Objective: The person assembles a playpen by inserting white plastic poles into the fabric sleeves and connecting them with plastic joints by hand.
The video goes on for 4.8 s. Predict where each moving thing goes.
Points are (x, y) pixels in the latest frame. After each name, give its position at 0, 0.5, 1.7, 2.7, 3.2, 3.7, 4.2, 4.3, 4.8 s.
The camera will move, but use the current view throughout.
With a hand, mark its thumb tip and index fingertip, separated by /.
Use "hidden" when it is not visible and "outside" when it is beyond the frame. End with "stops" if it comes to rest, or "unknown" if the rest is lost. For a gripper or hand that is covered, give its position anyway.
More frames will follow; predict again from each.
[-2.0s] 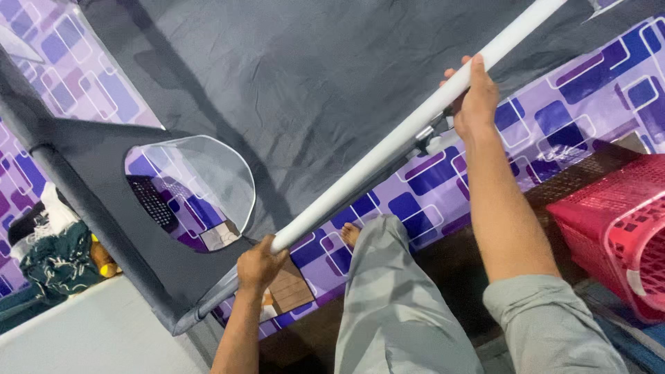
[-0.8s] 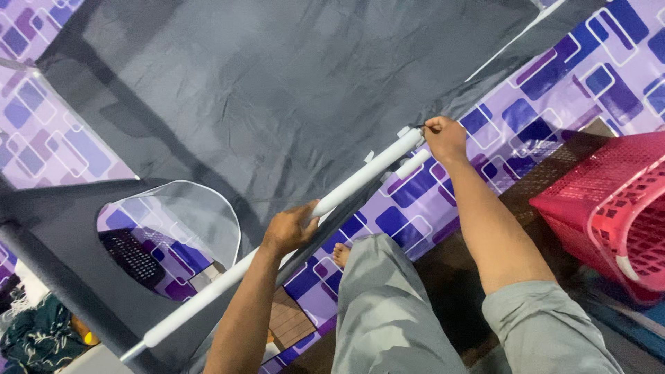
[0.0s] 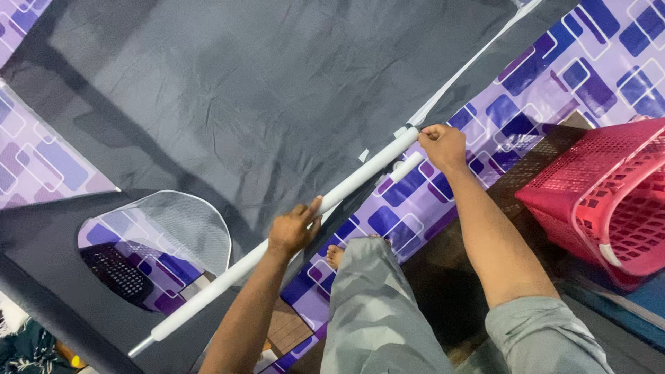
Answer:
white foam-padded pole: (286, 234) (289, 243) (328, 215) (351, 191) (364, 178) (382, 156) (379, 159) (383, 158) (390, 153)
grey fabric playpen: (270, 109) (269, 110) (265, 113) (262, 112) (254, 107) (265, 77) (273, 72) (276, 76) (281, 72)
left hand: (318, 221)/(318, 198) (316, 227)/(328, 206) (325, 233)/(304, 213) (304, 246)/(291, 231) (317, 233)/(313, 229) (365, 180)/(357, 166) (366, 179)/(364, 166) (373, 177)/(370, 164) (389, 164)/(383, 151)
right hand: (419, 136)/(423, 132) (418, 131)/(423, 134) (413, 142)/(418, 143) (415, 143)/(419, 143) (412, 138)/(415, 137) (402, 143)/(404, 143) (454, 89)/(468, 96) (450, 90)/(451, 98) (446, 98)/(447, 101)

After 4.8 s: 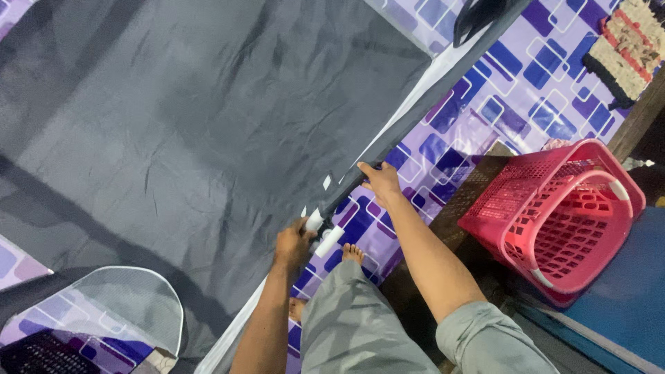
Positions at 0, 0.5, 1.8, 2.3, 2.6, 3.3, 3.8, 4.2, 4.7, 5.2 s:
white foam-padded pole: (315, 220) (315, 222) (318, 218) (320, 220) (321, 222) (323, 222) (321, 219) (317, 220) (421, 127) (423, 134)
grey fabric playpen: (197, 156) (200, 159) (204, 150) (221, 155) (221, 161) (234, 159) (212, 144) (259, 132) stops
left hand: (314, 232)/(309, 219) (316, 232)/(312, 219) (322, 228)/(312, 217) (321, 229)/(310, 218) (320, 231)/(310, 219) (318, 229)/(313, 225) (312, 231)/(315, 226) (303, 222)/(315, 229) (308, 225)/(319, 242) (320, 249)/(326, 263)
right hand: (360, 164)/(363, 164) (357, 164)/(362, 161) (351, 171)/(354, 175) (319, 227)/(304, 215) (321, 226)/(311, 219) (331, 228)/(315, 217) (333, 219)/(322, 203) (479, 62)/(482, 53) outside outside

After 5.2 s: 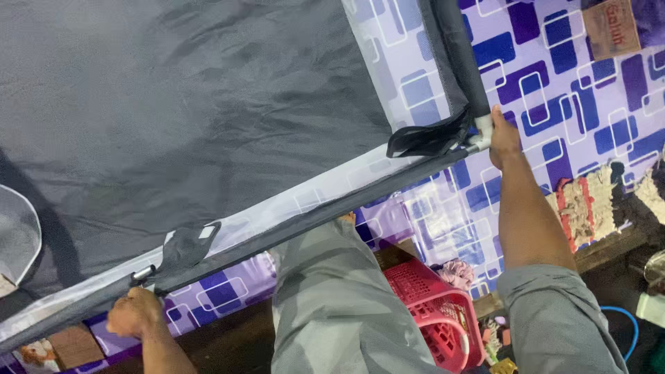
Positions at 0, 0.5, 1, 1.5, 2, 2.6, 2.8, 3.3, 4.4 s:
white foam-padded pole: (317, 216) (314, 219) (315, 218) (321, 217) (296, 221) (142, 289) (139, 290) (147, 287) (155, 277)
white straight plastic connector: (142, 294) (142, 294) (142, 294) (142, 294) (142, 294) (142, 294) (149, 309) (134, 308) (130, 288)
left hand: (128, 292)/(131, 305) (132, 304)/(139, 305) (129, 287)/(127, 299) (142, 274)/(138, 293) (143, 281)/(149, 287) (130, 301)/(143, 288) (125, 311)/(126, 312) (115, 309)/(127, 306) (114, 284)/(128, 285)
right hand: (500, 106)/(483, 113) (497, 114)/(469, 121) (494, 115)/(467, 125) (494, 117)/(476, 121) (308, 160)/(305, 148) (146, 297)/(124, 285) (145, 297)/(122, 285) (152, 295)/(138, 281) (177, 280)/(161, 262)

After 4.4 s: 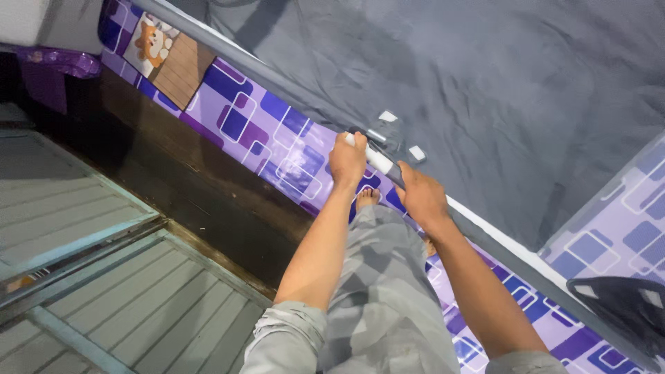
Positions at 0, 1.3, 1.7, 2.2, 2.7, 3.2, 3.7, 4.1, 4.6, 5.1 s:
white foam-padded pole: (382, 163) (493, 250) (509, 261) (512, 262) (513, 261) (516, 268) (500, 255) (491, 248) (488, 250) (503, 259)
grey fabric playpen: (468, 73) (468, 73) (527, 77) (544, 87) (580, 102) (553, 118) (512, 83) (478, 68) (473, 62) (473, 74)
left hand: (360, 133)/(351, 138) (380, 167)/(375, 163) (377, 173)/(369, 178) (368, 161)/(359, 163) (369, 156)/(360, 158) (362, 154)/(347, 154) (362, 163)/(358, 150) (368, 161)/(367, 146) (377, 162)/(380, 152) (379, 168)/(382, 161)
right hand: (393, 185)/(402, 161) outside (646, 367)/(639, 366) (642, 361)/(644, 368) (551, 298)/(571, 292) (530, 294)/(551, 283) (433, 223)/(448, 200) (393, 188)/(407, 170) (386, 180)/(402, 168) (385, 187)/(396, 171)

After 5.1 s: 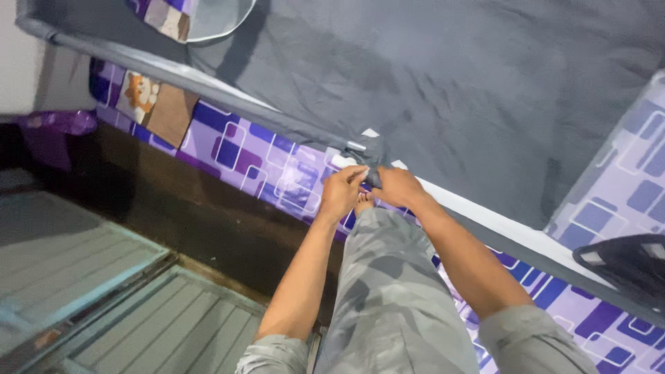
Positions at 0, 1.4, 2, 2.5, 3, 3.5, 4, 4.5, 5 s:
white foam-padded pole: (499, 243) (470, 221) (476, 227) (494, 227) (550, 241) (611, 249) (620, 254) (606, 250) (613, 254)
white straight plastic connector: (347, 164) (342, 163) (350, 167) (366, 165) (410, 189) (455, 202) (457, 206) (449, 205) (456, 205)
grey fabric playpen: (436, 73) (420, 48) (413, 39) (425, 38) (436, 58) (497, 82) (507, 84) (489, 90) (501, 93)
grey-sleeved metal pole: (197, 88) (201, 85) (201, 90) (197, 85) (226, 121) (278, 140) (285, 146) (274, 147) (275, 147)
left hand: (364, 176)/(366, 168) (346, 130)/(345, 144) (366, 150)/(363, 138) (356, 157)/(364, 150) (399, 193)/(412, 175) (450, 210)/(446, 188) (457, 213)/(441, 193) (443, 217)/(431, 193) (416, 205)/(421, 176)
right hand: (375, 192)/(383, 175) (340, 172)/(343, 154) (352, 175)/(353, 159) (366, 174)/(368, 159) (410, 200)/(415, 182) (455, 212)/(458, 192) (458, 214)/(461, 198) (452, 214)/(455, 197) (459, 221)/(470, 193)

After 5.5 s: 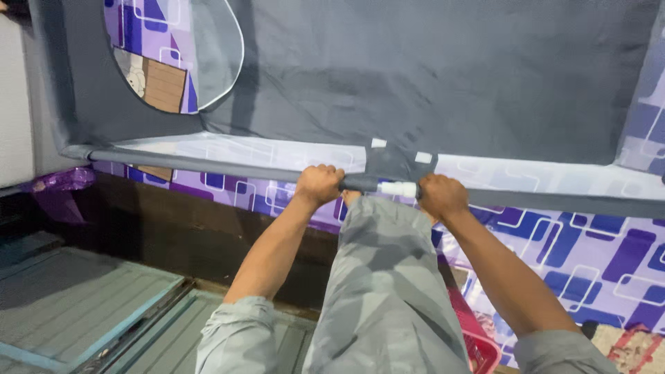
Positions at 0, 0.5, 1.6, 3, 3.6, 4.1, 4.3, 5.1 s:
white foam-padded pole: (551, 203) (568, 201) (643, 215) (607, 208) (601, 210) (625, 210) (625, 210) (615, 214)
grey fabric playpen: (416, 68) (428, 66) (480, 32) (459, 32) (446, 29) (450, 27) (454, 28) (448, 28)
grey-sleeved metal pole: (218, 167) (223, 166) (316, 182) (292, 179) (265, 174) (261, 173) (267, 169) (299, 186)
left hand: (340, 187)/(335, 180) (337, 187)/(337, 175) (418, 200)/(417, 186) (430, 196)/(443, 190) (424, 201)/(423, 187) (414, 200)/(418, 181) (415, 199)/(419, 183) (419, 201)/(432, 192)
right hand: (426, 198)/(425, 194) (437, 197)/(434, 179) (449, 209)/(457, 186) (496, 182)/(507, 204) (479, 185)/(476, 197) (469, 195)/(505, 204) (483, 214)/(519, 193) (433, 190)/(436, 179)

